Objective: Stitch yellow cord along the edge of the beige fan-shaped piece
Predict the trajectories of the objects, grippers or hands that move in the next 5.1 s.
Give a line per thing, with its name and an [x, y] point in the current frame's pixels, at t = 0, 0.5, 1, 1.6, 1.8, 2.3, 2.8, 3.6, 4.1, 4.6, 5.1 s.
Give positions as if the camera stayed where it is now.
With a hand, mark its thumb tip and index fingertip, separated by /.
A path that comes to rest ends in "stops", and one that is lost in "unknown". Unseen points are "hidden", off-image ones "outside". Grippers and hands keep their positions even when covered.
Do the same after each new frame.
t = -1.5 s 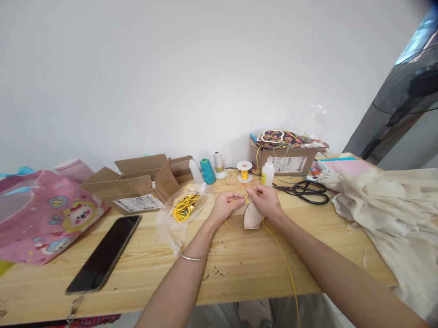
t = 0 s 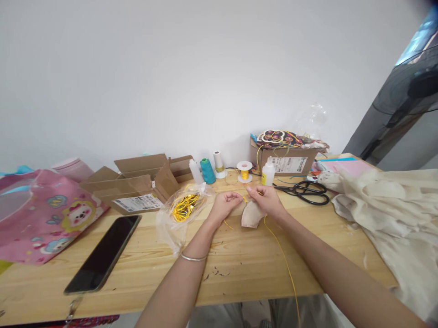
yellow cord: [277, 241] [278, 236] [276, 237] [274, 236] [273, 236] [272, 237] [274, 236] [274, 237] [274, 237] [271, 238] [267, 240]
right hand: [247, 188]/[253, 199] [245, 192]/[240, 194] unknown

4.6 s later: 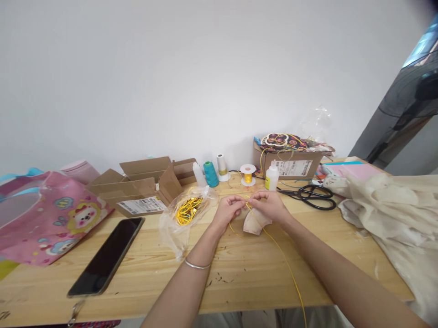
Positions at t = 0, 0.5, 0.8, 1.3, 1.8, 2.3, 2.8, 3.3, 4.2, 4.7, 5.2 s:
yellow cord: [276, 244] [273, 246] [272, 245] [271, 246] [271, 246] [271, 246] [272, 247] [274, 247] [269, 242] [268, 242] [267, 239]

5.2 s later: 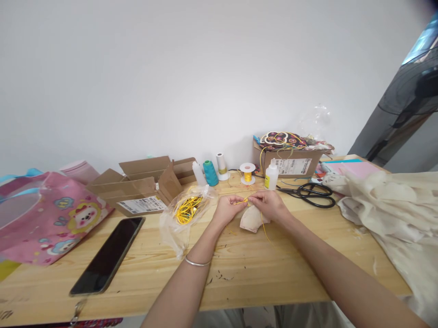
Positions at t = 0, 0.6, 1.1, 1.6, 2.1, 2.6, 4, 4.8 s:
right hand: [250, 198]/[248, 202] [257, 188]/[254, 190] [255, 188]/[252, 185] [249, 196]/[246, 198] [249, 196]/[246, 196] [249, 195]/[247, 196] [251, 192]/[251, 195] [251, 192]/[251, 195]

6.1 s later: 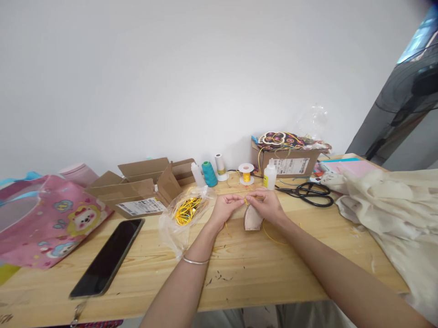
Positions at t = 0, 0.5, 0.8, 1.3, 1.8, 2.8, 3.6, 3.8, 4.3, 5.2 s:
right hand: [247, 196]/[245, 199] [247, 196]/[245, 198] [248, 195]/[246, 199] [247, 197]/[245, 200] [248, 196]/[246, 200] [250, 194]/[249, 198] [251, 192]/[251, 198] [253, 192]/[253, 198] [262, 178]/[259, 193] [249, 197]/[249, 202]

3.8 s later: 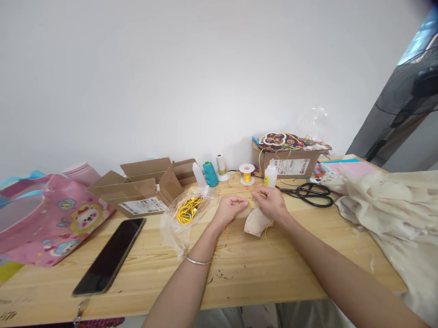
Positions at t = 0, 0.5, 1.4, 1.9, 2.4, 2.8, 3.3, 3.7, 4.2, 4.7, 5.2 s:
beige fan-shaped piece: [257, 222] [258, 221] [254, 221] [256, 218] [254, 218] [255, 220] [256, 219] [256, 219] [259, 220] [249, 218] [249, 218]
yellow cord: [267, 231] [274, 235] [274, 236] [274, 235] [272, 236] [275, 237] stops
left hand: [250, 204]/[249, 203] [248, 204]/[248, 205] [249, 202]/[248, 203] [248, 202]/[247, 203] [247, 202]/[246, 202] [248, 202]/[247, 202] [248, 199]/[247, 202] [247, 199]/[245, 199] [247, 201]/[245, 198] [245, 195]/[247, 194] [243, 196]/[246, 196]
right hand: [253, 192]/[254, 198] [263, 179]/[260, 193] [249, 197]/[249, 202] [252, 191]/[255, 199] [254, 196]/[245, 193] [249, 203]/[243, 198] [248, 201]/[246, 200] [248, 201]/[246, 200] [262, 181]/[243, 185] [255, 185]/[237, 188] [249, 190]/[237, 191]

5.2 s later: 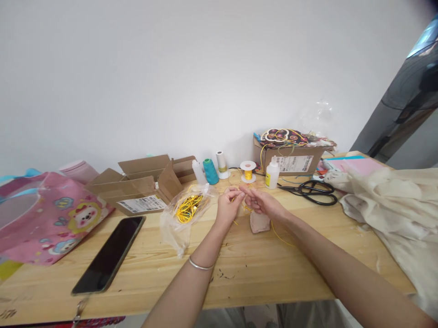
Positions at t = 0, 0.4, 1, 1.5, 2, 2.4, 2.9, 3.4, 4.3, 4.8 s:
left hand: [245, 194]/[248, 194] [242, 196]/[246, 200] [243, 192]/[246, 191] [243, 195]/[246, 197] [240, 194]/[245, 202] [242, 191]/[244, 191] [242, 194]/[243, 196] [241, 192]/[244, 190] [243, 194]/[244, 194] [233, 193]/[232, 183]
right hand: [251, 187]/[237, 189] [244, 197]/[248, 212] [258, 182]/[238, 185] [246, 196]/[236, 192] [261, 180]/[238, 183] [258, 182]/[239, 184] [250, 191]/[237, 188] [263, 179]/[239, 183] [248, 192]/[239, 185] [258, 183]/[248, 189]

